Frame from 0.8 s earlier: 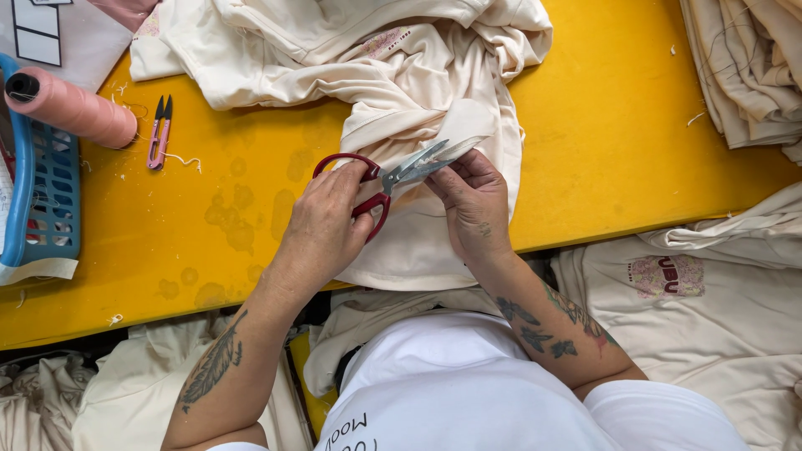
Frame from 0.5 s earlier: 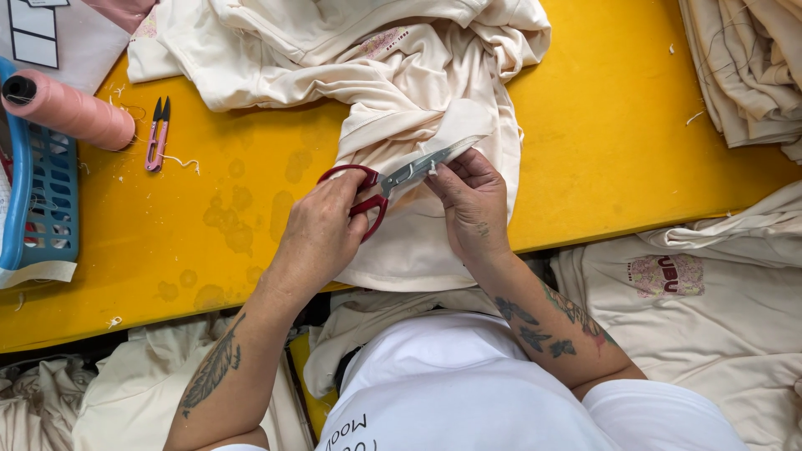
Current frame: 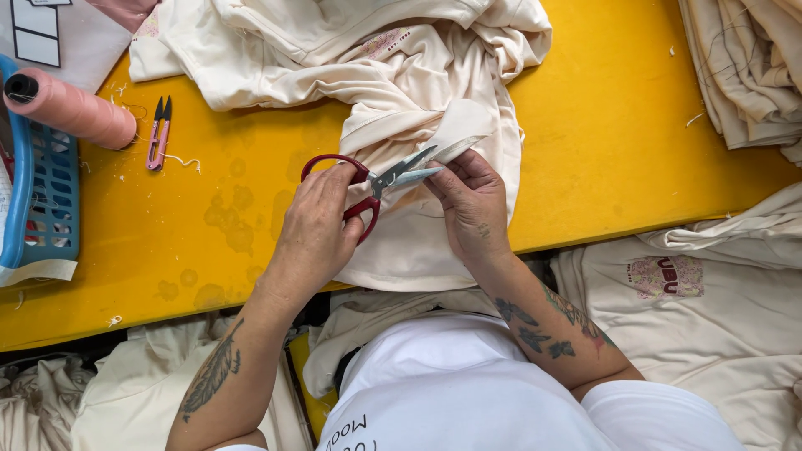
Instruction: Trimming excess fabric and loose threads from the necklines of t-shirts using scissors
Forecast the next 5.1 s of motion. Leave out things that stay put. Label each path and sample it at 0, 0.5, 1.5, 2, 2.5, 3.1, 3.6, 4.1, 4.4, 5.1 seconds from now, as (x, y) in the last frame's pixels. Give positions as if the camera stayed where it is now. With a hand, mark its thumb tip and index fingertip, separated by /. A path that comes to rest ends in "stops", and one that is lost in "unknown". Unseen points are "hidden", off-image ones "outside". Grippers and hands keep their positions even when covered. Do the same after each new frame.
red-handled scissors: (373, 185) (374, 187) (179, 179) (160, 194) (160, 194) (160, 194) (160, 194) (176, 192) (231, 193) (346, 191)
cream shirt with black label: (401, 113) (400, 112) (387, 124) (359, 144) (347, 150) (360, 147) (368, 144) (358, 154) (361, 150) (375, 142)
left hand: (350, 215)/(360, 168) (352, 219)/(360, 175) (180, 190)/(148, 178) (420, 155)/(418, 126) (391, 144)/(386, 131) (330, 163)/(327, 149) (330, 158)/(336, 151) (186, 215)/(165, 206) (271, 199)/(245, 186) (328, 206)/(330, 173)
right hand: (429, 165)/(438, 148) (435, 158)/(441, 142) (483, 62)/(515, 38) (485, 131)/(505, 130) (406, 190)/(463, 155) (506, 101)/(477, 97) (438, 138)/(451, 99) (414, 137)/(421, 117) (409, 143)/(415, 125) (404, 158)/(408, 141)

